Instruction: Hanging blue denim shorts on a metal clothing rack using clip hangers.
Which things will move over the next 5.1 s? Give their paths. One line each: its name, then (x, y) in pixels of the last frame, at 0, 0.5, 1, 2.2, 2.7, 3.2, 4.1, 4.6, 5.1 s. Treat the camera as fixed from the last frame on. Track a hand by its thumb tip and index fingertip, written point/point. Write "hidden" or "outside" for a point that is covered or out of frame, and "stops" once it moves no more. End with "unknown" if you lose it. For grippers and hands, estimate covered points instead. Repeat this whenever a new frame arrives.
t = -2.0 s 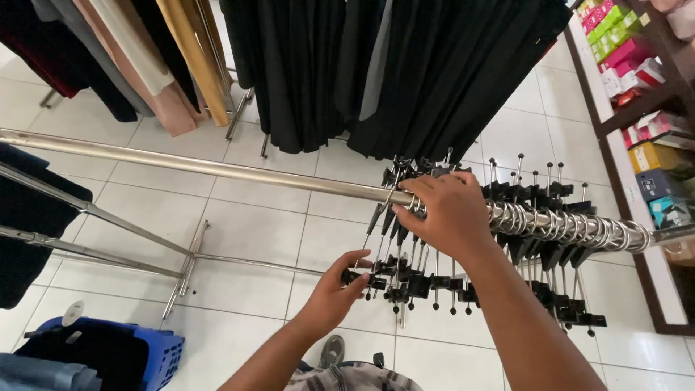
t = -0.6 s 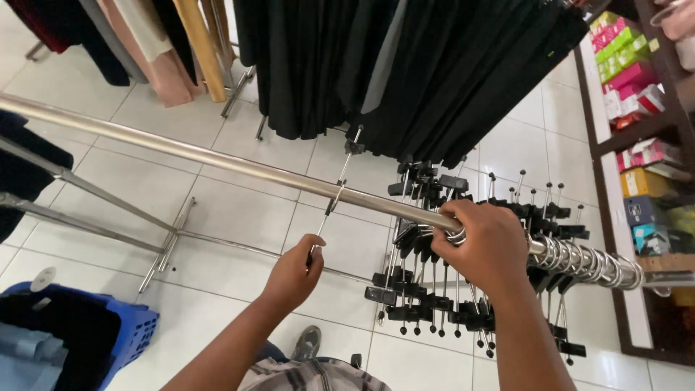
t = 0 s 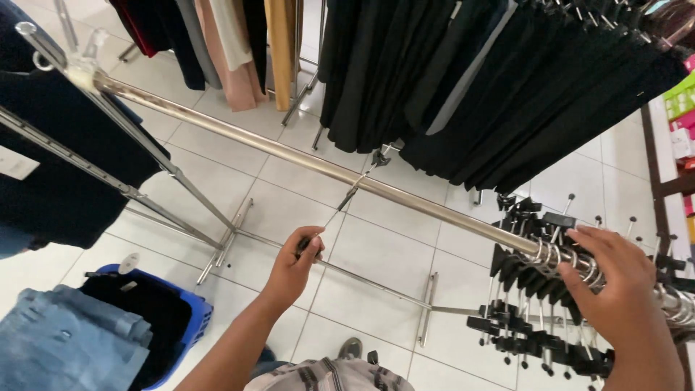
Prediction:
metal hanger with black clips: (349, 198) (212, 159) (152, 130) (99, 101) (124, 117) stops
light blue denim shorts: (60, 348) (60, 348) (60, 348) (60, 348) (60, 348) (60, 348) (60, 348) (74, 348) (23, 382)
left hand: (315, 240)/(324, 234) (196, 203)/(198, 216) (145, 177)/(147, 192) (93, 171)/(109, 165) (158, 338)/(161, 334) outside outside outside outside
right hand: (562, 267)/(570, 234) (510, 212)/(494, 223) (408, 162)/(411, 173) (336, 151)/(343, 168) (300, 235)/(298, 237) (349, 318)/(357, 319) unknown

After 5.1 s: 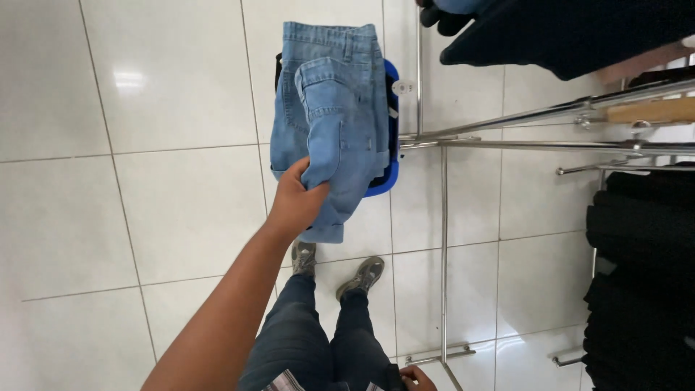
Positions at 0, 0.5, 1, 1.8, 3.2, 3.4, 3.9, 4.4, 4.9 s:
light blue denim shorts: (337, 147) (466, 325) outside outside (549, 246) (492, 359) (514, 343) outside outside
left hand: (324, 182)/(335, 163) (389, 370)/(421, 336) outside outside/(322, 371) (169, 372)/(277, 302) outside (154, 377)/(273, 304) outside outside
right hand: (405, 378)/(399, 373) (594, 330)/(551, 285) outside outside outside outside outside outside outside

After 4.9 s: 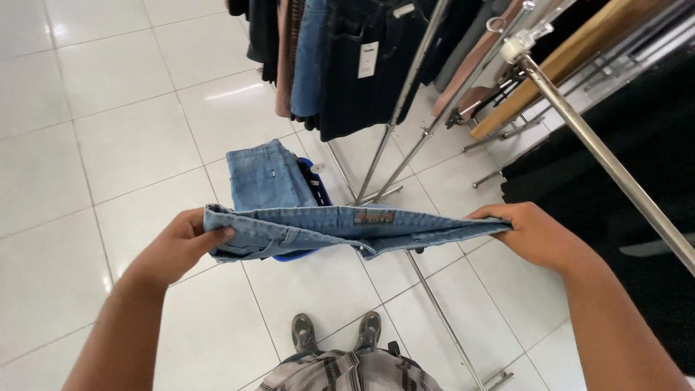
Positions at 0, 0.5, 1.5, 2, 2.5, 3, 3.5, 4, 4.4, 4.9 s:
metal hanger with black clips: (504, 86) (504, 86) (504, 86) (504, 86) (507, 78) (514, 80) (525, 85) (548, 226) (574, 338) (580, 357)
light blue denim shorts: (353, 231) (415, 249) (380, 182) (389, 164) (387, 154) (386, 148) (383, 158) (409, 178) (487, 210) (497, 271)
left hand: (232, 232)/(237, 235) (333, 204)/(338, 209) (385, 163)/(386, 169) (386, 149)/(388, 154) (389, 137)/(393, 141) (388, 135)/(391, 142) (390, 141)/(394, 149) (431, 163)/(425, 167) (511, 178)/(507, 179) (527, 245)/(530, 248)
right hand: (487, 231)/(464, 226) (531, 280)/(519, 268) (472, 146)/(479, 118) (453, 141)/(439, 109) (459, 125)/(439, 90) (464, 111)/(442, 95) (458, 119)/(440, 107) (485, 224)/(486, 223) (605, 343)/(586, 327) (591, 360)/(585, 342)

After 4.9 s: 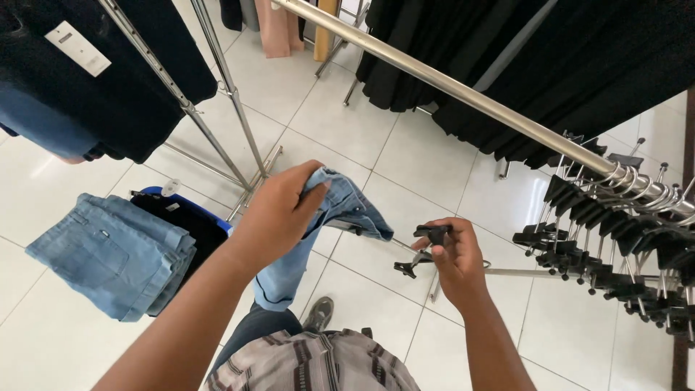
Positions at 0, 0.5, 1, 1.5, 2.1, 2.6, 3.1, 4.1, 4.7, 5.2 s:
metal hanger with black clips: (424, 252) (401, 250) (419, 257) (426, 246) (401, 231) (388, 223) (371, 233) (364, 233) (358, 237) (346, 220)
light blue denim shorts: (309, 228) (295, 255) (283, 254) (287, 234) (300, 228) (312, 247) (320, 243) (314, 247) (309, 248) (295, 231)
left hand: (319, 185)/(330, 182) (303, 210)/(303, 199) (290, 203)/(292, 191) (273, 169)/(269, 155) (299, 184)/(307, 168) (323, 218)/(341, 201) (333, 232)/(352, 216) (315, 219)/(324, 205) (311, 219)/(320, 205) (275, 194)/(280, 189)
right hand: (434, 248)/(433, 226) (410, 250)/(412, 225) (422, 226)/(415, 214) (466, 220)/(459, 197) (412, 231)/(415, 207) (385, 216)/(389, 201) (364, 235)/(368, 211) (368, 246)/(394, 215) (326, 276)/(366, 221) (358, 244)/(370, 228)

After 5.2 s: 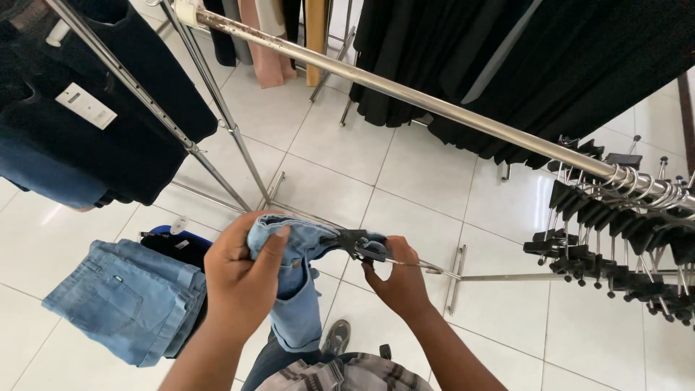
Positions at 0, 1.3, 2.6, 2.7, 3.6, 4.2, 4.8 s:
metal hanger with black clips: (353, 243) (349, 190) (353, 254) (357, 256) (317, 230) (339, 212) (294, 242)
light blue denim shorts: (304, 261) (268, 215) (387, 303) (386, 308) (371, 251) (419, 243) (368, 257)
left hand: (283, 229)/(286, 224) (152, 131)/(164, 136) (363, 272)/(361, 238) (372, 270)/(376, 243) (369, 223)/(353, 210) (398, 229)/(401, 185) (337, 241)/(346, 228)
right hand: (367, 266)/(378, 248) (404, 253)/(414, 224) (368, 275)/(368, 259) (375, 279)/(375, 262) (416, 237)/(419, 236) (412, 212)/(417, 204) (397, 249)/(406, 234)

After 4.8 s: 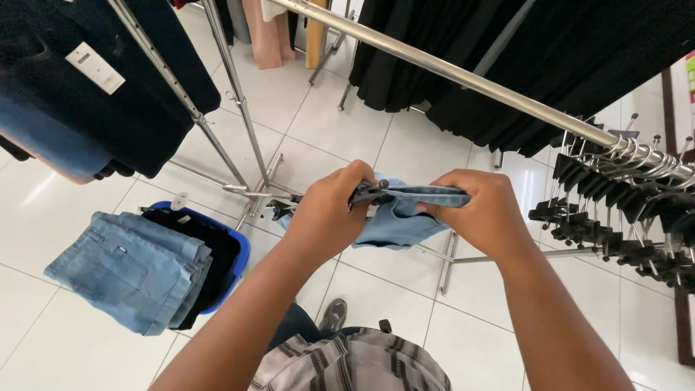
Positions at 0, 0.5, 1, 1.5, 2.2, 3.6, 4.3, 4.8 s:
metal hanger with black clips: (320, 200) (275, 247) (207, 286) (185, 284) (207, 287) (199, 288) (236, 274) (246, 281)
light blue denim shorts: (391, 215) (366, 271) (309, 316) (299, 317) (323, 307) (313, 300) (306, 339) (314, 325)
left hand: (361, 200)/(372, 186) (316, 245)/(323, 234) (261, 269)/(251, 253) (220, 264)/(232, 252) (257, 275)/(271, 237) (268, 282)/(276, 257) (282, 278)/(297, 261) (289, 283)/(303, 266)
right hand: (418, 208)/(428, 195) (389, 251)/(434, 222) (332, 276)/(338, 268) (328, 271)/(338, 265) (375, 243)/(371, 240) (353, 278)/(364, 287) (346, 277)/(333, 276) (355, 279)/(346, 285)

